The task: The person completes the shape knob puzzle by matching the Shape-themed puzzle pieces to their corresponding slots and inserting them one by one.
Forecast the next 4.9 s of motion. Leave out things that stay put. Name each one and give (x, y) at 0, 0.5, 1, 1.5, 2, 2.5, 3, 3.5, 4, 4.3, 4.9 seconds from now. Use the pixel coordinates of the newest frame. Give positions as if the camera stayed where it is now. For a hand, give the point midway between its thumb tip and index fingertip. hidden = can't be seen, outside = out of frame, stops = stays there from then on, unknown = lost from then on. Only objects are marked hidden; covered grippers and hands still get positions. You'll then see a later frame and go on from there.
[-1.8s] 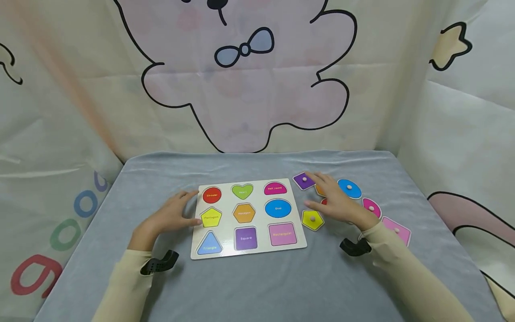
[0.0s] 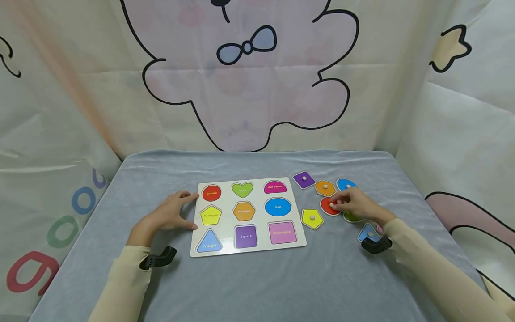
red circle puzzle piece: (331, 206) (330, 205) (318, 200) (298, 192) (275, 188) (258, 182) (250, 180) (238, 181) (220, 185) (213, 189) (211, 191)
right hand: (335, 207) (335, 206) (324, 201) (302, 193) (279, 188) (262, 182) (253, 180) (241, 181) (224, 185) (217, 189) (213, 191)

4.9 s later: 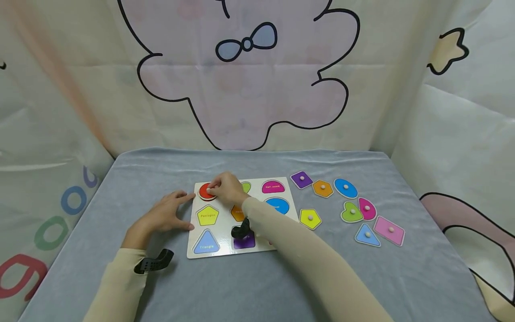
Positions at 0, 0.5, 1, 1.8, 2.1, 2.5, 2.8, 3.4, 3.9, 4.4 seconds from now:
right hand: (210, 191) (209, 191) (208, 191) (212, 187) (222, 189) (244, 194) (250, 196) (266, 201) (285, 203) (304, 202)

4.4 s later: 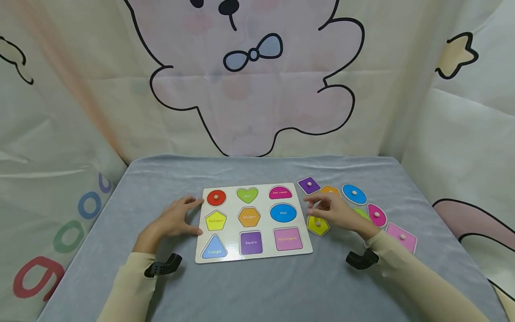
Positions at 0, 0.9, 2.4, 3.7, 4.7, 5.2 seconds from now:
green heart puzzle piece: (361, 216) (361, 216) (358, 215) (301, 199) (272, 193) (260, 192)
right hand: (310, 207) (351, 208) (365, 216) (307, 200) (278, 194) (267, 193)

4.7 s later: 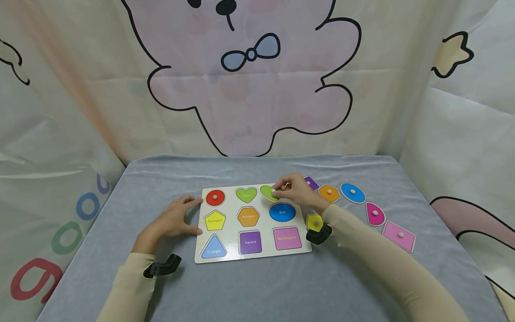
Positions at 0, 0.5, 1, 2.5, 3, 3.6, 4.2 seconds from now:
green heart puzzle piece: (271, 192) (260, 192) (248, 192) stops
right hand: (276, 194) (266, 192) (254, 192) (249, 196) (249, 195) (249, 195) (250, 190)

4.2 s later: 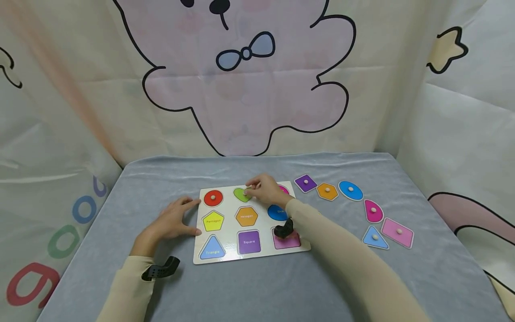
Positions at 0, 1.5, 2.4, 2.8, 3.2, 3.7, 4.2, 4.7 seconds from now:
right hand: (248, 190) (292, 198) (342, 200) (373, 202) (381, 210) stops

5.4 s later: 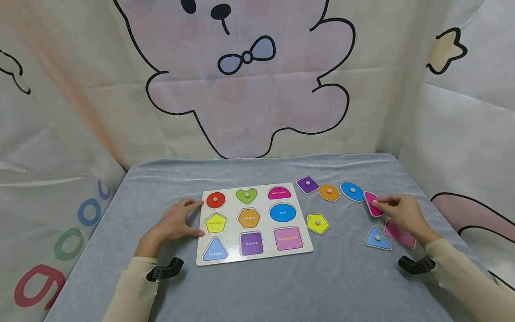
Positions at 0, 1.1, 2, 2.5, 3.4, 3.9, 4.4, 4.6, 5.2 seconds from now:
magenta semicircle puzzle piece: (373, 204) (350, 192) (325, 186) (309, 186) (291, 186) (282, 187) (278, 191) stops
right hand: (380, 204) (357, 194) (331, 187) (314, 187) (295, 186) (286, 188) (281, 191) stops

